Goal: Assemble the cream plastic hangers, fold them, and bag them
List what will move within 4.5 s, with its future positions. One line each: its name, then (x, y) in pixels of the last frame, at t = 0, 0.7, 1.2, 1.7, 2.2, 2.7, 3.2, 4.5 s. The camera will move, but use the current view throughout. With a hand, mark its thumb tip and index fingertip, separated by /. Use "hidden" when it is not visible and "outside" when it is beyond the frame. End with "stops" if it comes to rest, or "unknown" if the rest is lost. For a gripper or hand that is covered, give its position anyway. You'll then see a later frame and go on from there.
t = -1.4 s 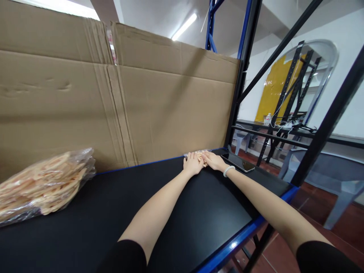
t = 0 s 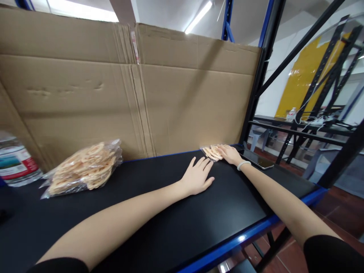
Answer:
clear bag of cream plastic hangers: (84, 159) (84, 159) (84, 159) (84, 159) (84, 159) (84, 159) (88, 163) (92, 162)
left hand: (214, 178)/(213, 164) (158, 200)/(167, 190) (158, 201)/(167, 193) (157, 200)/(166, 194) (155, 202)/(164, 193) (73, 154)/(74, 146) (63, 164)/(59, 164) (67, 163)/(63, 163)

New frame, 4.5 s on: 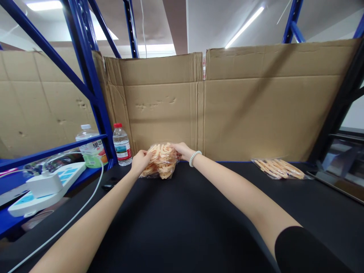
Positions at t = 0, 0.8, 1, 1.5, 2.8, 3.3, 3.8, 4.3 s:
clear bag of cream plastic hangers: (162, 154) (168, 146) (176, 147) (192, 156) (211, 166) (211, 170) (215, 178) (223, 194)
left hand: (151, 152)/(148, 152) (157, 144)/(155, 142) (166, 146)/(163, 142) (182, 155)/(179, 150) (202, 176)/(197, 169) (207, 185)/(206, 172) (200, 185)/(208, 181) (200, 199)/(216, 186)

